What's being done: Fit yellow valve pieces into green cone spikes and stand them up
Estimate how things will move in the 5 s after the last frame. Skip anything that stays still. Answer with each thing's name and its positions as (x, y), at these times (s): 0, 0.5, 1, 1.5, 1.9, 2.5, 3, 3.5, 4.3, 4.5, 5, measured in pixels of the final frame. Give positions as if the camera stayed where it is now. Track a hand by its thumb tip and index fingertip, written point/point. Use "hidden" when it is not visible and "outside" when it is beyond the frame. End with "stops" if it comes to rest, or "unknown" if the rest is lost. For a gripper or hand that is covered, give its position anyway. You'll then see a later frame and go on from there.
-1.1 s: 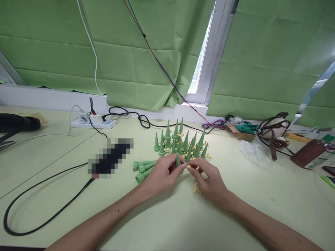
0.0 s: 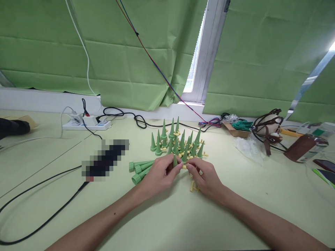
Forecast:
right hand: (189, 164)/(188, 171) (186, 167)/(183, 168) (185, 167)/(189, 175) (184, 170)/(183, 164) (186, 168)/(185, 172) (185, 169)/(186, 171) (185, 169)/(186, 173) (184, 169)/(184, 172) (185, 168)/(190, 177) (184, 168)/(190, 177) (184, 170)/(184, 172)

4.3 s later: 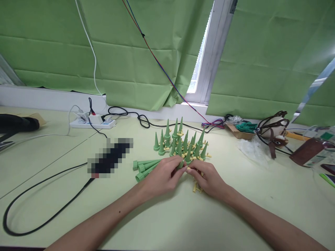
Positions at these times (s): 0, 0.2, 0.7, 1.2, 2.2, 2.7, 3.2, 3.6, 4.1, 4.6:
green cone spike: (181, 165) (181, 165) (181, 165) (181, 165) (181, 165) (181, 168) (182, 172) stops
right hand: (188, 168)/(193, 177) (188, 168)/(193, 177) (188, 170)/(188, 171) (188, 170)/(189, 174) (189, 169)/(187, 169) (188, 169)/(188, 171) (189, 170)/(189, 172) (189, 169)/(189, 173) stops

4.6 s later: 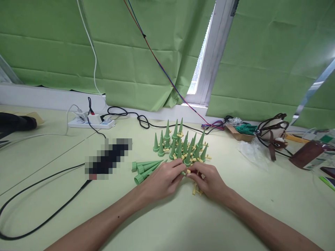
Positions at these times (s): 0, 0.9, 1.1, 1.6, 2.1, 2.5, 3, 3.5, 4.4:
green cone spike: (183, 173) (182, 172) (182, 173) (182, 173) (181, 173) (180, 172) (146, 139) (145, 143) (151, 146)
yellow valve piece: (188, 172) (187, 172) (187, 172) (187, 173) (187, 173) (186, 172) (153, 139) (151, 147) hidden
left hand: (182, 173)/(184, 179) (181, 174)/(182, 180) (180, 174)/(182, 180) (179, 175)/(182, 180) (179, 175)/(182, 181) (178, 174)/(181, 180) (155, 140)/(154, 142) (149, 145)/(149, 148) (158, 151)/(156, 153)
right hand: (188, 172)/(190, 177) (188, 173)/(190, 178) (188, 173)/(190, 178) (188, 173)/(192, 180) (187, 173)/(192, 181) (186, 173)/(192, 181) (186, 173)/(190, 182) (186, 174)/(191, 184) (186, 173)/(193, 184)

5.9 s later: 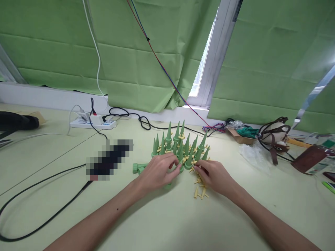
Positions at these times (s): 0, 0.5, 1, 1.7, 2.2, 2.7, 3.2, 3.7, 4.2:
green cone spike: (171, 171) (176, 172) (176, 171) (178, 173) hidden hidden hidden hidden (178, 173)
left hand: (179, 165)/(175, 170) (180, 165)/(177, 169) (181, 168)/(177, 172) (184, 167)/(180, 166) (192, 182)/(184, 183) (189, 179)/(185, 184) (185, 170)/(188, 174) (186, 170)/(185, 173) (183, 160)/(179, 168)
right hand: (196, 166)/(201, 174) (199, 166)/(206, 174) (198, 171)/(204, 179) (197, 168)/(201, 175) (197, 169)/(196, 173) (198, 172)/(197, 177) (198, 171)/(192, 166) (197, 171)/(195, 173) (196, 171)/(197, 177)

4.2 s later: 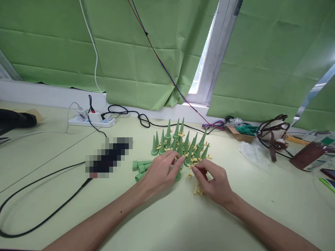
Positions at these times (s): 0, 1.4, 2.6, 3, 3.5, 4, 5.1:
green cone spike: (177, 170) (179, 167) (183, 167) (184, 168) (186, 169) (189, 164) (186, 171)
left hand: (182, 157)/(178, 165) (184, 161)/(174, 171) (188, 166)/(178, 177) (188, 170)/(183, 177) (188, 173)/(188, 173) (184, 164)/(180, 172) (192, 174)/(180, 179)
right hand: (195, 168)/(196, 174) (191, 171)/(190, 176) (191, 172)/(189, 177) (190, 171)/(191, 178) (189, 170)/(191, 178) (195, 166)/(195, 171) (196, 165)/(195, 170)

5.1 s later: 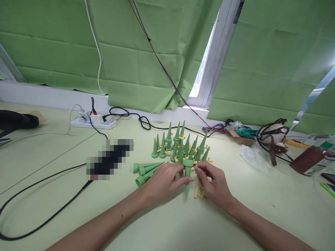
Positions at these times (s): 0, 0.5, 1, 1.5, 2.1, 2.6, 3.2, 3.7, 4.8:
green cone spike: (187, 174) (189, 170) (188, 170) (188, 174) (187, 176) (193, 170) (190, 166) (191, 164) (192, 167)
yellow valve piece: (194, 169) (196, 169) (196, 168) (195, 170) (195, 172) (202, 172) (197, 170) (197, 169) (198, 166)
left hand: (193, 177)/(182, 182) (190, 176)/(178, 182) (186, 173)/(180, 179) (182, 172)/(188, 174) (177, 176)/(178, 176) (184, 165)/(183, 175) (190, 172)/(186, 176) (191, 176)/(190, 170) (188, 171)/(188, 167)
right hand: (198, 168)/(196, 173) (197, 169)/(197, 176) (196, 171)/(193, 176) (196, 172)/(192, 178) (197, 175)/(193, 180) (205, 173)/(199, 173) (202, 170)/(196, 172) stops

